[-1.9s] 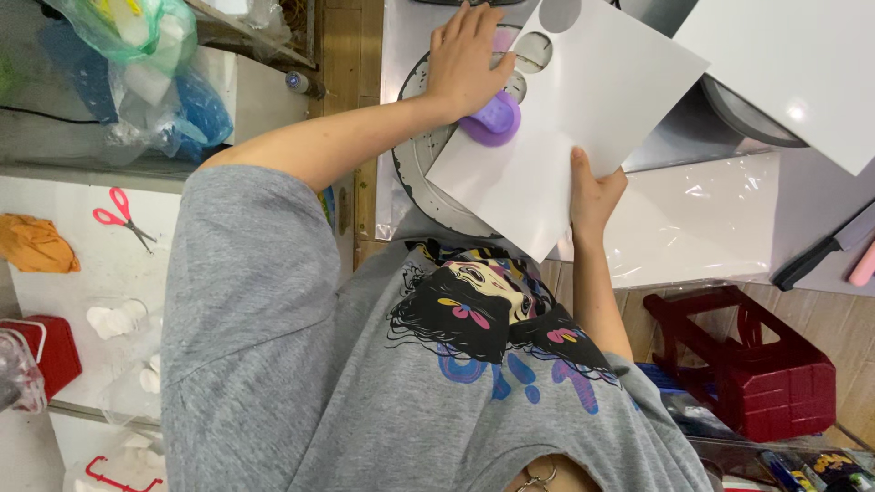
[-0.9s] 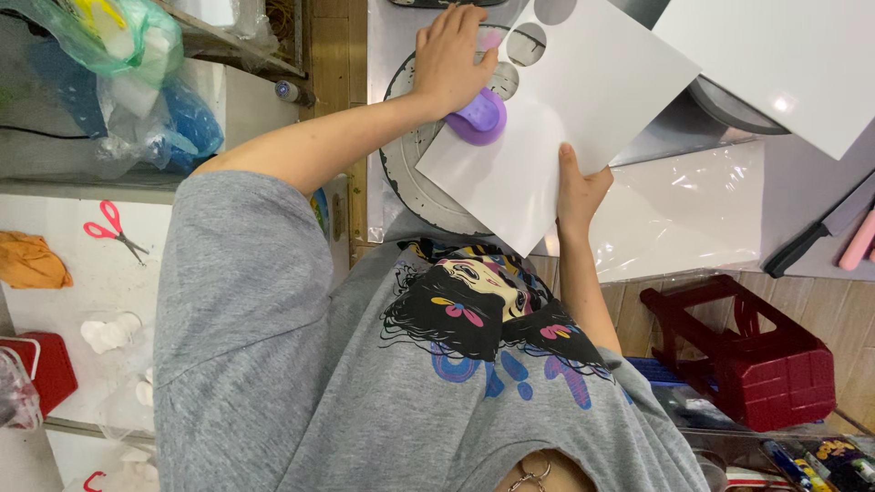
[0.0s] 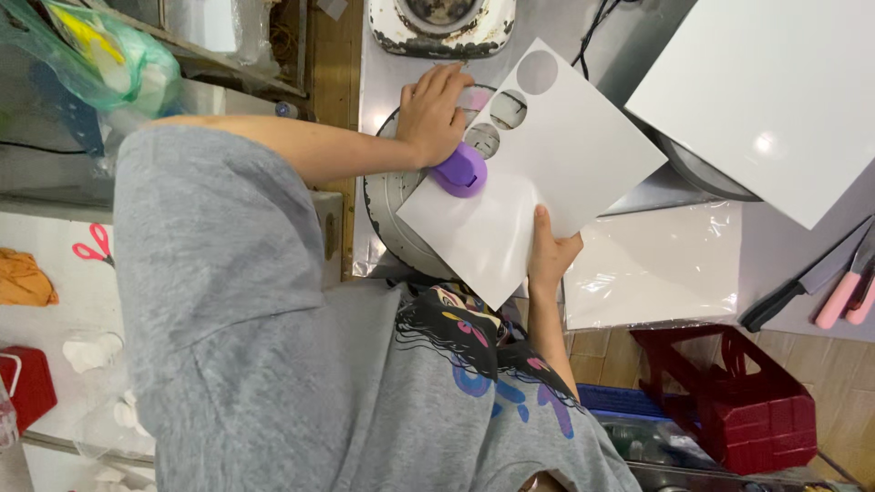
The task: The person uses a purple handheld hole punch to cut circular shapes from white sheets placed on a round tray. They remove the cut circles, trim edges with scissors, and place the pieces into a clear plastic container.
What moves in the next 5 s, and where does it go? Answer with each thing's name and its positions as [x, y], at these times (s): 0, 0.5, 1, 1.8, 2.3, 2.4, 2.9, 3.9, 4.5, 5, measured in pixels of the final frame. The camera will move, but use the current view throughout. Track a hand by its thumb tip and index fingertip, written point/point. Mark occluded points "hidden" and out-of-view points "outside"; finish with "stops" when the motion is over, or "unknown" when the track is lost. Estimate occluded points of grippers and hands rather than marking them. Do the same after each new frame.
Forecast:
white sheet with punched holes: [530, 175] [540, 167] [562, 143] [559, 150] [619, 147] [614, 149] [570, 178] [568, 171] [684, 191] [635, 208]
purple hole punch: [459, 169] [459, 172] [457, 172] [459, 171] [456, 164] [454, 165] [444, 182] [451, 164] [422, 196] [422, 196]
left hand: [457, 116]/[469, 87] [476, 120]/[472, 78] [474, 116]/[470, 76] [461, 109]/[477, 77] [447, 96]/[444, 85] [444, 101]/[441, 95] [464, 120]/[446, 126] [440, 119]/[435, 127] [512, 230]/[494, 178] [493, 208]/[490, 187]
right hand: [542, 211]/[550, 204] [554, 198]/[558, 191] [568, 180]/[570, 175] [570, 186]/[575, 179] [607, 189]/[614, 183] [602, 189]/[608, 181] [558, 218]/[567, 211] [560, 217]/[566, 211] [658, 234]/[660, 219] [562, 263]/[558, 245]

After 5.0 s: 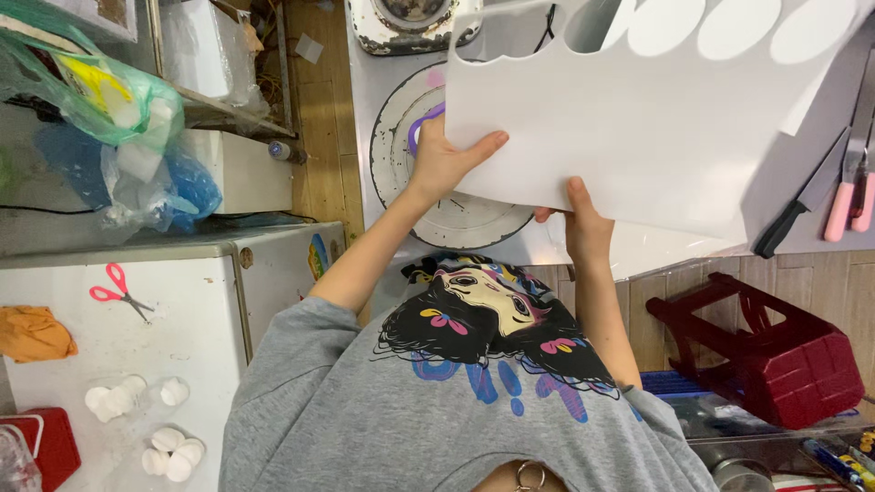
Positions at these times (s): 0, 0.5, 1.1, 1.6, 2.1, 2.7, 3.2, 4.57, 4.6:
white sheet with punched holes: [632, 107] [637, 137] [546, 136] [555, 152] [551, 151] [579, 134] [591, 123] [606, 121] [611, 118]
purple hole punch: [425, 128] [464, 132] [464, 122] [465, 119] [465, 118] [479, 121] [485, 123] [490, 127] [490, 128]
left hand: [501, 136]/[494, 120] [471, 121]/[468, 105] [466, 62]/[445, 55] [457, 60]/[446, 56] [448, 68]/[444, 57] [478, 66]/[460, 31] [482, 65]/[468, 34] [495, 75]/[483, 31] [496, 75]/[483, 31]
right hand: [574, 180]/[566, 172] [584, 185]/[568, 196] [522, 188]/[508, 203] [518, 196]/[506, 211] [516, 197]/[502, 220] [537, 186]/[521, 201] [539, 173]/[528, 178] [556, 163]/[531, 178] [558, 159]/[534, 172]

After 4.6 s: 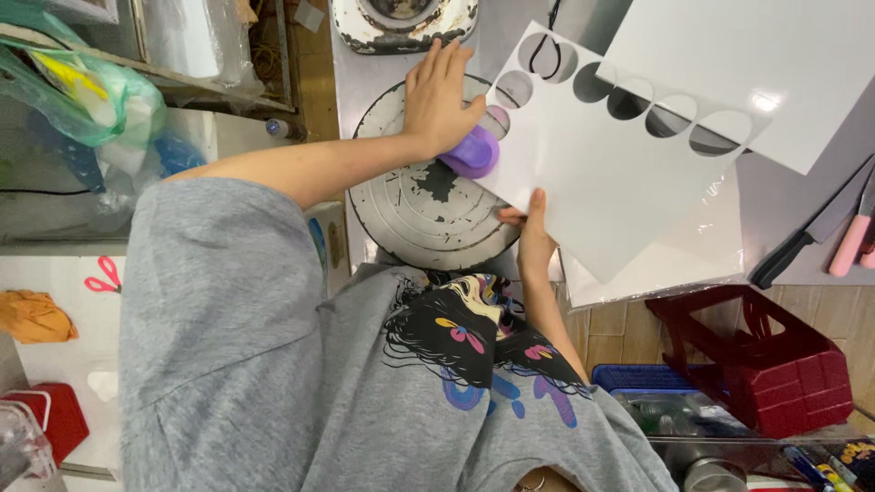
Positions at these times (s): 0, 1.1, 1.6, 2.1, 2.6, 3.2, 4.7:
white sheet with punched holes: [602, 150] [609, 122] [689, 170] [560, 196] [571, 213] [644, 237] [614, 257]
purple hole punch: [472, 152] [470, 146] [452, 136] [452, 136] [452, 136] [452, 136] [456, 148]
left hand: [478, 98]/[466, 49] [475, 87]/[460, 43] [505, 226]/[507, 201] [443, 201]/[449, 194] [494, 215]/[495, 208] [606, 289]/[613, 263] [367, 286]/[363, 272]
right hand: [540, 192]/[517, 198] [540, 179]/[527, 181] [578, 204]/[546, 199] [503, 260]/[494, 250] [575, 291]/[589, 280] [628, 291]/[632, 284] [471, 125]/[485, 111]

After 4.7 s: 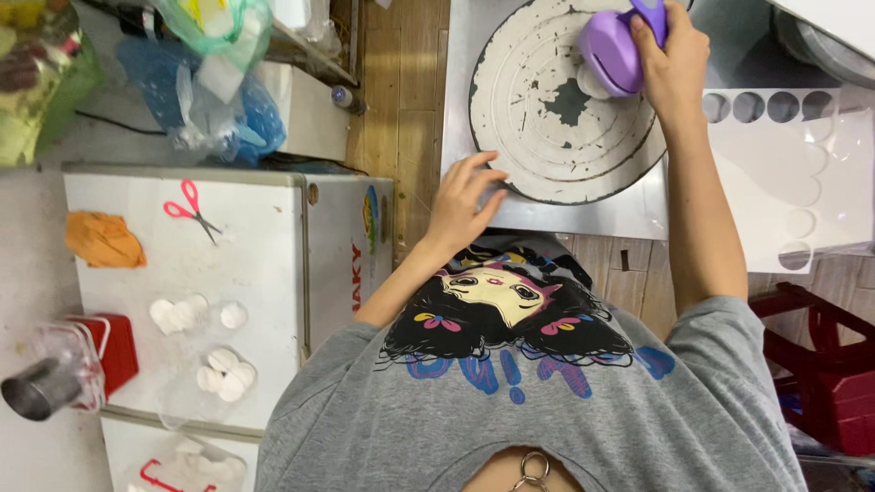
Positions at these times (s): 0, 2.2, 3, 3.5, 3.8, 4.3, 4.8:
stack of white cut circles: [593, 82] [611, 81] [597, 101] [628, 109] [627, 120] [632, 117] [630, 136]
left hand: [503, 194]/[501, 177] [599, 109]/[594, 81] [577, 139]/[563, 112] [616, 118]/[609, 100] [609, 104]/[614, 108] [642, 131]/[629, 71] [660, 145]/[657, 90]
right hand: [642, 23]/[655, 12] [611, 43]/[628, 19] [606, 103]/[609, 72] [647, 110]/[638, 99] [645, 121]/[642, 103] [652, 121]/[653, 101] [675, 145]/[625, 123]

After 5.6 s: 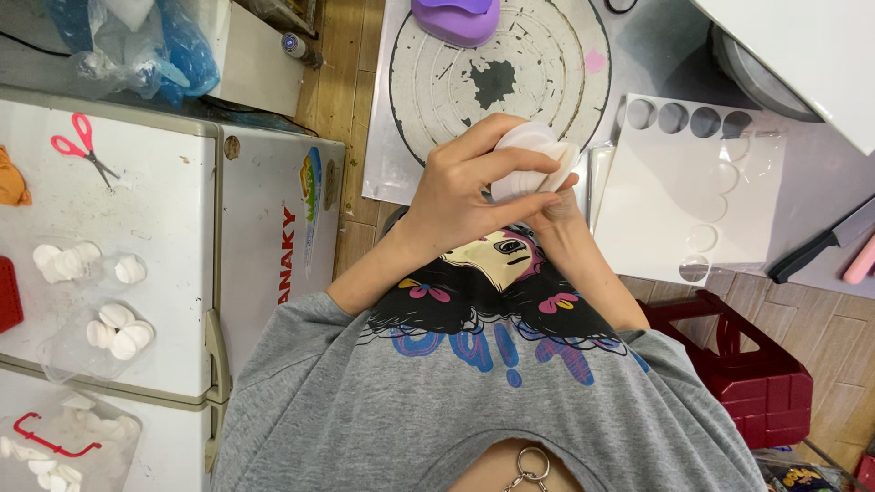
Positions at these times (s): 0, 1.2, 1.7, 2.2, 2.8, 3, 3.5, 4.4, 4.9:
stack of white cut circles: [532, 161] [522, 103] [521, 120] stops
white crescent-shaped cutout: hidden [488, 85] [491, 104] [495, 151] [395, 190] [378, 202] [383, 251] [357, 206] [132, 320]
left hand: [552, 198]/[548, 161] [472, 84]/[478, 81] [475, 99]/[476, 80] [477, 146]/[481, 137] [379, 202]/[379, 179] [368, 222]/[373, 187] [374, 247]/[384, 241] [337, 223]/[323, 201] [134, 329]/[111, 321]
right hand: [572, 173]/[517, 140] [534, 105]/[527, 94] [517, 127]/[541, 81] [488, 166]/[505, 126] [392, 215]/[403, 208] [387, 226]/[392, 217] [400, 255]/[403, 246] [377, 214]/[381, 207] [118, 159]/[87, 172]

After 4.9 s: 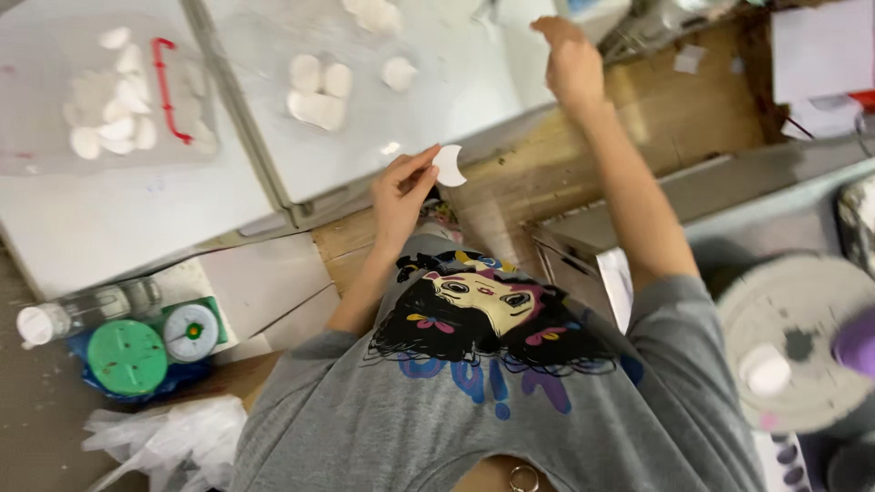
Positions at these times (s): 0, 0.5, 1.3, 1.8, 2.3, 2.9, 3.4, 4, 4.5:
stack of white cut circles: [764, 369] [764, 369] [764, 369] [764, 369] [764, 369] [764, 369] [764, 369] [764, 358] [726, 340]
white crescent-shaped cutout: [448, 165] [321, 96] outside outside outside outside [402, 59] hidden hidden
pink-handled scissors: hidden outside [468, 11] outside [478, 7] [469, 15] [493, 37] [502, 44] [502, 44]
left hand: [436, 171]/[436, 146] [310, 103]/[305, 79] outside outside outside outside [396, 56]/[399, 51] [547, 160]/[561, 147] [707, 346]/[723, 338]
right hand: [559, 49]/[537, 28] outside [479, 25]/[464, 8] [467, 22]/outside [463, 29]/outside [457, 36]/[469, 6] [485, 65]/[489, 35] [732, 335]/[761, 337] [728, 348]/[766, 350]

